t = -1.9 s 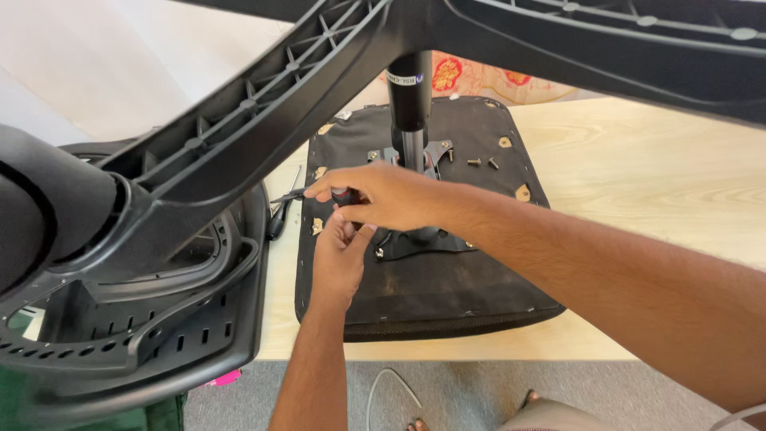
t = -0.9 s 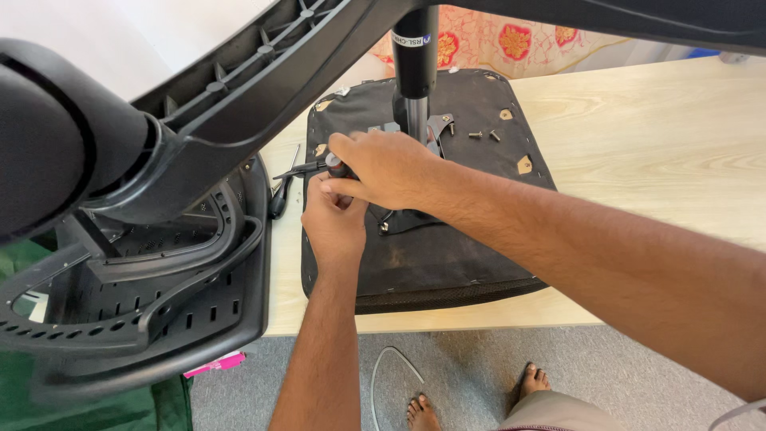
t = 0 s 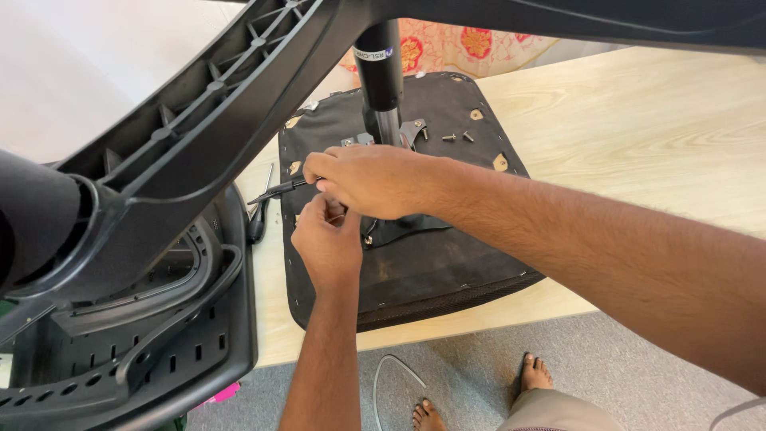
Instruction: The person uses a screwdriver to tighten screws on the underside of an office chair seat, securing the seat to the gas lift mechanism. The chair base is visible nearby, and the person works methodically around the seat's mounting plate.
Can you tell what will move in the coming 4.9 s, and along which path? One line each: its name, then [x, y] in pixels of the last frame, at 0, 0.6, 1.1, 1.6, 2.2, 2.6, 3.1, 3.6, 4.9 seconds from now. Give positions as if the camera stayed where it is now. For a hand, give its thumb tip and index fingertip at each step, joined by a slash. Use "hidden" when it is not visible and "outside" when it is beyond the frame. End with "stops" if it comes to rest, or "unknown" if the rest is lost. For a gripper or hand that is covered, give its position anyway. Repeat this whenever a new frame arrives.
red and black screwdriver: [336, 199] [351, 192] [355, 207] [351, 185] [343, 183] [332, 212] [353, 203] [341, 185] [349, 187]
left hand: [360, 199]/[342, 208] [373, 193]/[351, 177] [381, 201]/[363, 208] [366, 200]/[358, 189] [358, 196]/[341, 176] [352, 199]/[326, 193] [377, 198]/[355, 208] [363, 201]/[343, 198] [367, 196]/[342, 175]
right hand: [313, 191]/[317, 181] [355, 188]/[326, 174] [323, 185]/[369, 194] [343, 190]/[343, 174] [338, 191]/[339, 172] [310, 190]/[333, 166] [323, 174]/[363, 172] [338, 202]/[335, 190] [343, 196]/[328, 178]

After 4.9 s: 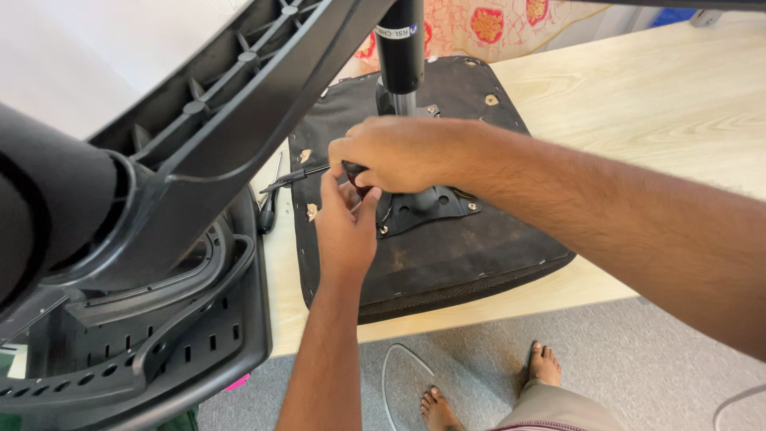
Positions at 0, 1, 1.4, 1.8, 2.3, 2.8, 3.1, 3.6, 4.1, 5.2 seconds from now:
red and black screwdriver: [358, 180] [366, 198] [358, 179] [356, 203] [371, 195] [371, 182] [369, 202] [364, 179] [372, 206] [365, 184]
left hand: [376, 189]/[349, 167] [391, 193]/[365, 183] [375, 190]/[346, 171] [378, 188]/[358, 186] [390, 195]/[372, 192] [387, 193]/[374, 175] [393, 187]/[368, 187] [380, 197]/[371, 181] [396, 198]/[375, 195] [384, 190]/[368, 180]
right hand: [352, 189]/[336, 171] [327, 180]/[369, 169] [351, 189]/[344, 169] [327, 183]/[379, 178] [340, 170]/[387, 168] [374, 193]/[363, 179] [342, 181]/[375, 170] [368, 195]/[358, 178] [344, 178]/[390, 181] [349, 179]/[373, 149]

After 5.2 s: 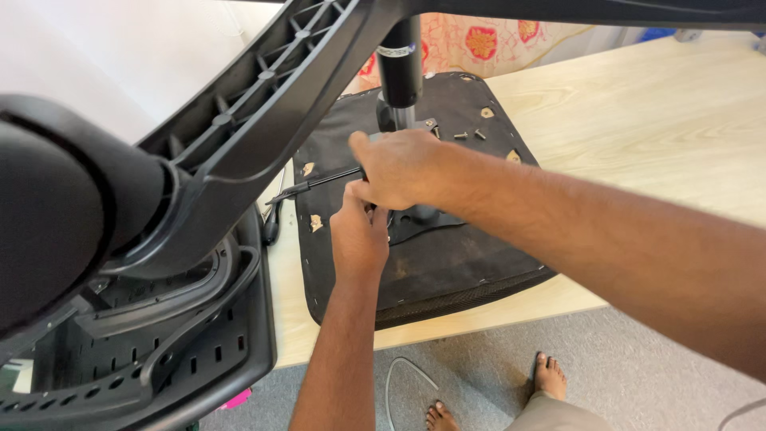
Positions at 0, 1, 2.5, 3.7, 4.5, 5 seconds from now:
red and black screwdriver: [369, 192] [375, 191] [359, 199] [386, 190] [372, 193] [371, 208]
left hand: [387, 197]/[371, 188] [394, 201]/[372, 196] [386, 206]/[371, 203] [397, 271]/[383, 247] [397, 276]/[381, 252] [398, 278]/[383, 254]
right hand: [353, 187]/[376, 157] [366, 202]/[372, 177] [364, 213]/[361, 189] [368, 178]/[401, 171] [350, 206]/[388, 183] [356, 208]/[355, 192]

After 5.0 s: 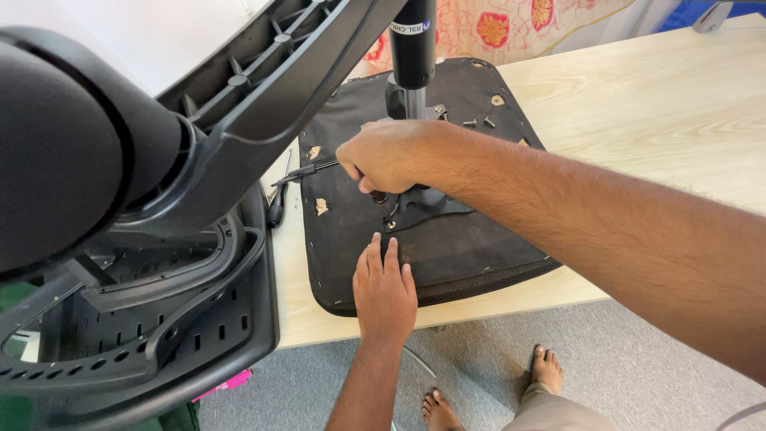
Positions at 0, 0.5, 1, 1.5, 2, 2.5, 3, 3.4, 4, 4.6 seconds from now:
red and black screwdriver: [379, 194] [397, 185] [504, 209] [513, 217] [525, 223] [524, 244] [535, 269] [534, 285] [537, 234] [518, 113]
black office chair seat with wheeled base: [425, 187] [425, 187] [425, 187] [425, 187] [425, 187] [412, 182] [409, 183] [406, 185] [383, 202] [397, 199]
left hand: [405, 265]/[390, 241] [405, 268]/[389, 242] [401, 267]/[386, 241] [402, 268]/[384, 242] [456, 271]/[408, 255] [459, 267]/[396, 302] [457, 276]/[394, 314] [446, 282]/[381, 313] [432, 291]/[359, 320] [436, 293]/[400, 305]
right hand: [365, 193]/[363, 178] [395, 194]/[397, 171] [527, 230]/[521, 223] [516, 241]/[526, 257] [532, 248]/[556, 257] [547, 254]/[562, 245] [564, 274]/[568, 266] [563, 293]/[563, 279] [551, 241]/[546, 237] [507, 119]/[506, 126]

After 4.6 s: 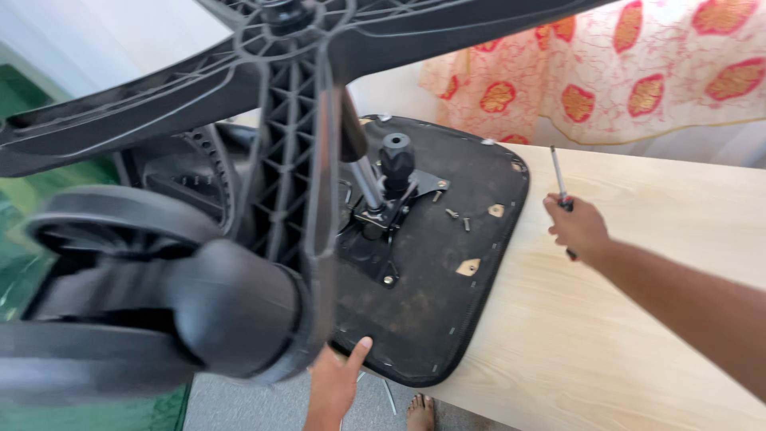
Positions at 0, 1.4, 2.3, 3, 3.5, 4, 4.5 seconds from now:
red and black screwdriver: [564, 199] [538, 185] [524, 162] [556, 187] [588, 247] [603, 354] outside
black office chair seat with wheeled base: [385, 239] [385, 241] [388, 237] [393, 239] [404, 237] [419, 247] [517, 264]
left hand: [368, 341]/[348, 333] [414, 352]/[322, 328] [401, 351]/[312, 340] [382, 345]/[306, 334] [338, 322]/[300, 285] [317, 285]/[309, 253] [320, 330]/[323, 303]
right hand: [546, 201]/[549, 207] [519, 176]/[525, 199] [494, 173]/[520, 185] [522, 188]/[545, 204] [551, 236]/[572, 264] [564, 323]/[572, 362] [720, 397]/outside

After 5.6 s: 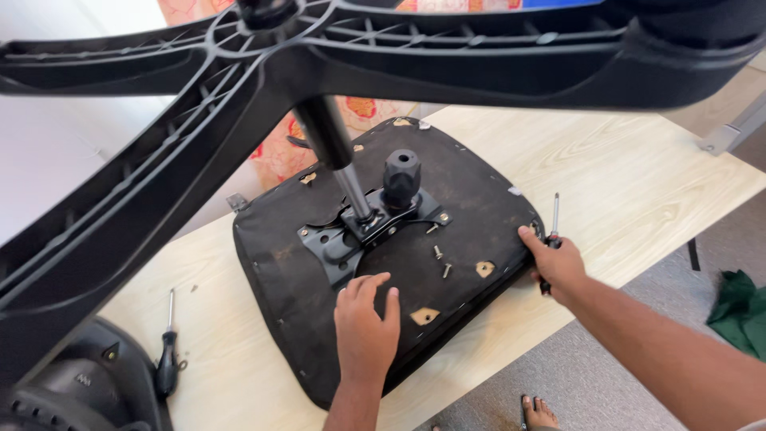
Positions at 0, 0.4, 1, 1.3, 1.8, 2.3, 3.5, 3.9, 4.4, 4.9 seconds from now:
red and black screwdriver: [553, 239] [548, 247] [540, 240] [532, 235] [516, 228] [504, 207] [498, 202] [497, 195] [451, 200] [435, 224]
black office chair seat with wheeled base: [381, 249] [378, 248] [372, 246] [366, 248] [378, 248] [372, 238] [357, 255] [359, 253] [364, 246] [364, 246]
small metal screw: [446, 271] [446, 271] [446, 271] [446, 271] [446, 271] [446, 271] [411, 248] [374, 297] [398, 300] [354, 312]
left hand: [393, 292]/[386, 277] [426, 290]/[412, 272] [444, 312]/[412, 275] [211, 281]/[106, 290] outside [144, 324]/outside [413, 252]/[408, 254] [375, 301]/[359, 291] [397, 302]/[389, 298] [350, 321]/[346, 313]
right hand: [522, 229]/[537, 250] [518, 235]/[535, 256] [509, 228]/[528, 249] [502, 228]/[526, 238] [486, 228]/[510, 235] [476, 209]/[501, 211] [472, 207]/[495, 211] [472, 210]/[500, 202] [461, 231]/[453, 188] [456, 247]/[440, 220]

